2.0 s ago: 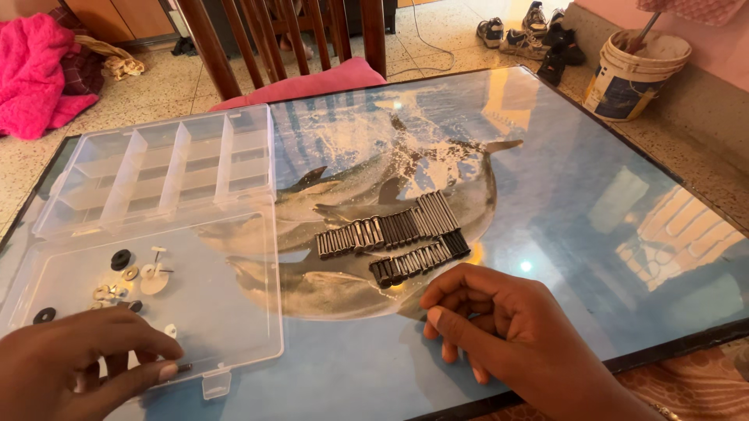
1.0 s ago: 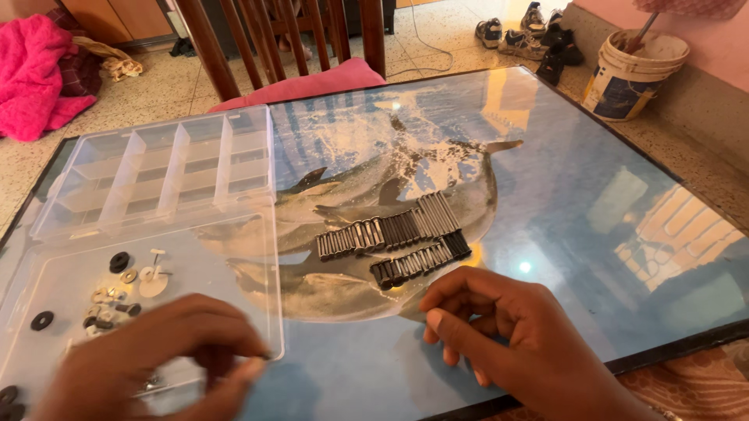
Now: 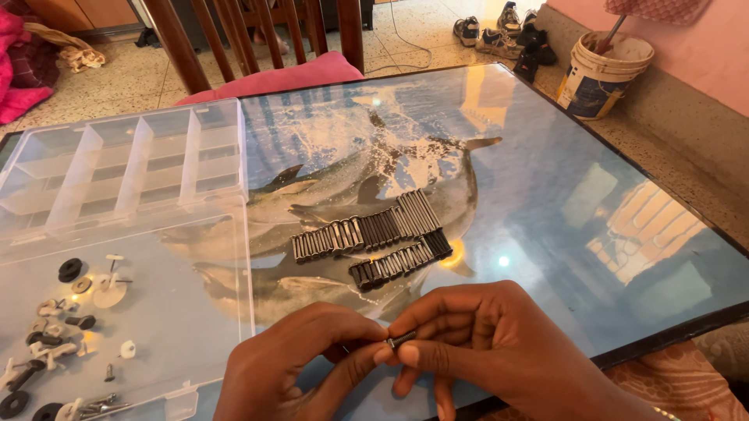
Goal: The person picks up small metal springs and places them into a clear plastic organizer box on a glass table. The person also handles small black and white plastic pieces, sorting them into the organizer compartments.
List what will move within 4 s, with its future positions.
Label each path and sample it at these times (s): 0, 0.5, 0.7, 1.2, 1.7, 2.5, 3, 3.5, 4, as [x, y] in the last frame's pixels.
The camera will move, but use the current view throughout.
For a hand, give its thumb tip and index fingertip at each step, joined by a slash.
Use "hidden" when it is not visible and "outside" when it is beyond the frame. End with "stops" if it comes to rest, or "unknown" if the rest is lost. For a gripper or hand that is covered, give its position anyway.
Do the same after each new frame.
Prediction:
short dark metal bolt: [400, 339] [393, 337] [394, 333] [388, 339] [392, 342] [401, 353] [407, 359] [399, 340] [400, 344]
left hand: [383, 353]/[377, 335] [376, 345]/[373, 328] [374, 342]/[371, 332] [373, 336]/[369, 332] [386, 354]/[382, 329] [403, 370]/[400, 346] [408, 389]/[405, 353] [381, 349]/[382, 325] [397, 363]/[393, 327]
right hand: [415, 348]/[396, 340] [407, 347]/[386, 335] [405, 348]/[384, 331] [405, 349]/[387, 342] [399, 342]/[399, 358] [408, 339]/[398, 346] [410, 339]/[429, 372] [400, 354]/[394, 346] [409, 345]/[420, 368]

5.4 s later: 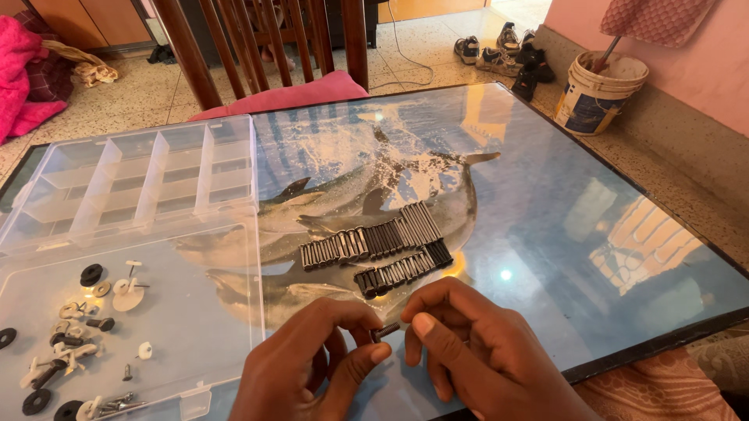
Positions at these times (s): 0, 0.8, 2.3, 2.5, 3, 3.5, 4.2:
short dark metal bolt: [385, 331] [391, 341] [392, 336] [392, 337] [392, 341] stops
left hand: [384, 349]/[370, 328] [382, 364]/[381, 331] [383, 353]/[380, 338] [383, 354]/[382, 335] [381, 355]/[382, 331] [384, 369]/[385, 338] [383, 364]/[386, 335]
right hand: [420, 326]/[407, 320] [409, 354]/[400, 335] [408, 349]/[397, 339] [408, 348]/[397, 342] [406, 350]/[396, 342] [407, 347]/[407, 360] [405, 350]/[403, 358]

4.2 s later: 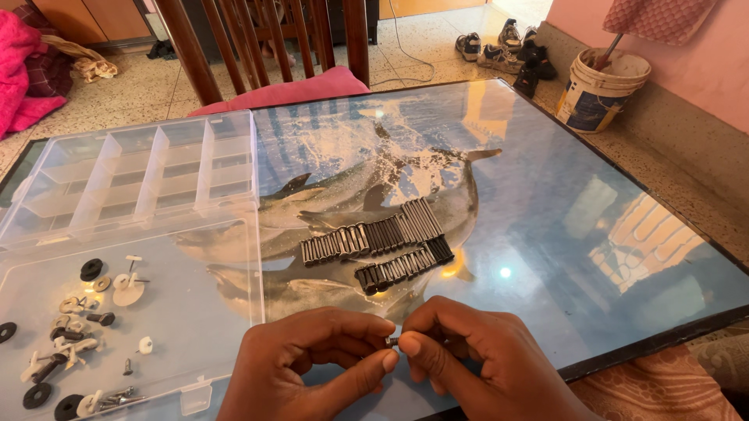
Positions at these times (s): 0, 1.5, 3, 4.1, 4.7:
short dark metal bolt: [393, 340] [395, 378] [397, 350] [356, 288] [356, 282]
left hand: [385, 358]/[388, 329] [390, 393]/[383, 374] [387, 369]/[385, 350] [354, 310]/[342, 286] [351, 306]/[344, 294]
right hand: [407, 344]/[405, 353] [406, 380]/[402, 378] [412, 349]/[397, 347] [419, 323]/[408, 325] [418, 327]/[407, 326]

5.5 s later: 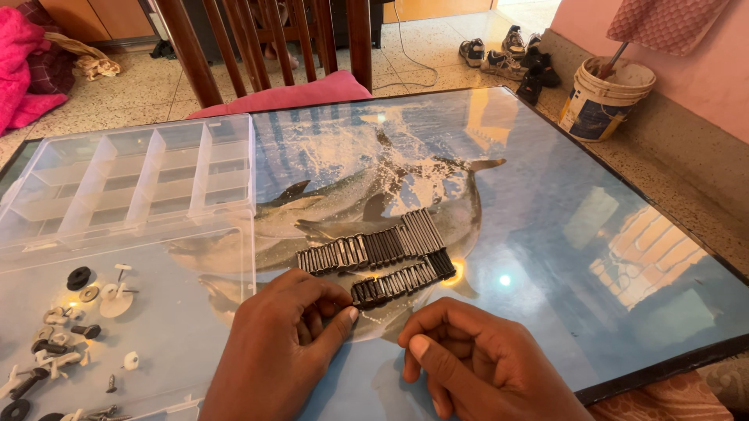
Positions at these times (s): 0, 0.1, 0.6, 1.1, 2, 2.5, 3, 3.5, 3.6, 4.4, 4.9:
short dark metal bolt: [87, 331] [87, 331] [87, 331] [87, 331] [246, 372] [373, 404] [390, 390] [388, 378] [391, 376] stops
left hand: [351, 319]/[343, 306] [350, 319]/[342, 306] [350, 319]/[342, 307] [349, 310]/[344, 302] [102, 344]/[97, 332] [365, 405]/[372, 383] [373, 384]/[373, 360] [376, 377]/[384, 354] [381, 377]/[387, 354] [392, 387]/[397, 358] [378, 367]/[388, 348]
right hand: [417, 346]/[406, 346] [417, 347]/[406, 346] [417, 349]/[406, 347] [417, 348]/[406, 345] [417, 354]/[410, 350] [405, 399]/[389, 361] [406, 402]/[393, 386] [400, 381]/[400, 368] [404, 375]/[407, 368] [409, 357]/[393, 359] [399, 390]/[401, 379]

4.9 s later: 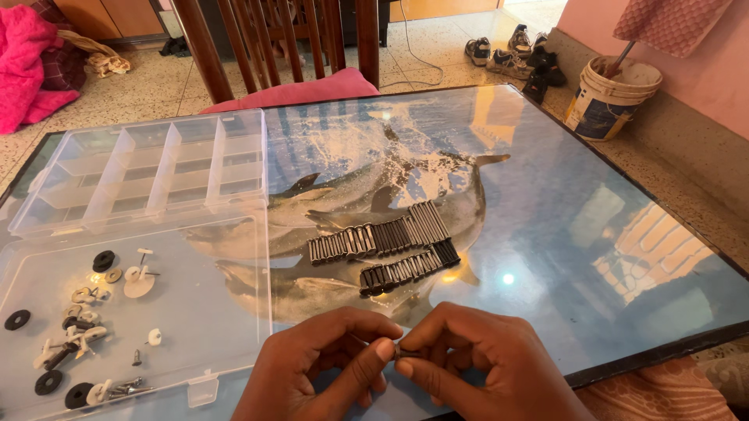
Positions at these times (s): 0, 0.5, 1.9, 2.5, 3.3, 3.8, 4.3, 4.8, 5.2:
short dark metal bolt: [405, 351] [408, 343] hidden hidden hidden hidden [390, 371] [329, 284] [349, 283]
left hand: [386, 348]/[396, 331] [398, 364]/[399, 335] [400, 357]/[391, 365] [390, 345]/[386, 364] [384, 347]/[375, 369] [385, 367]/[367, 395] [392, 366]/[385, 353] [331, 280]/[328, 261] [345, 277]/[344, 268]
right hand: [406, 369]/[408, 360] [421, 340]/[431, 376] [412, 351]/[432, 388] [406, 350]/[424, 383] [396, 338]/[415, 384] [391, 368]/[393, 399] [412, 344]/[408, 378] [410, 338]/[408, 385] [412, 335]/[408, 378]

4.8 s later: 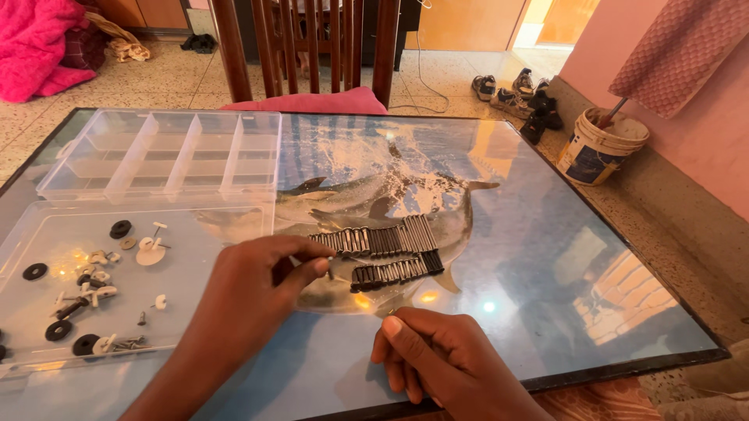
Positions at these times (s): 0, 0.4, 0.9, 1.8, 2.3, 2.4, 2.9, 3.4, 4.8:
short dark metal bolt: [329, 264] [345, 268] [344, 273] [345, 273] [349, 273] [350, 272] [349, 271] [351, 271] [346, 279]
left hand: [329, 267]/[327, 251] [340, 267]/[340, 260] [336, 275]/[338, 259] [339, 277]/[340, 259] [344, 275]/[342, 260] [346, 274]/[342, 259] [348, 274]/[344, 258] [349, 273]/[345, 258] [72, 323]/[58, 312]

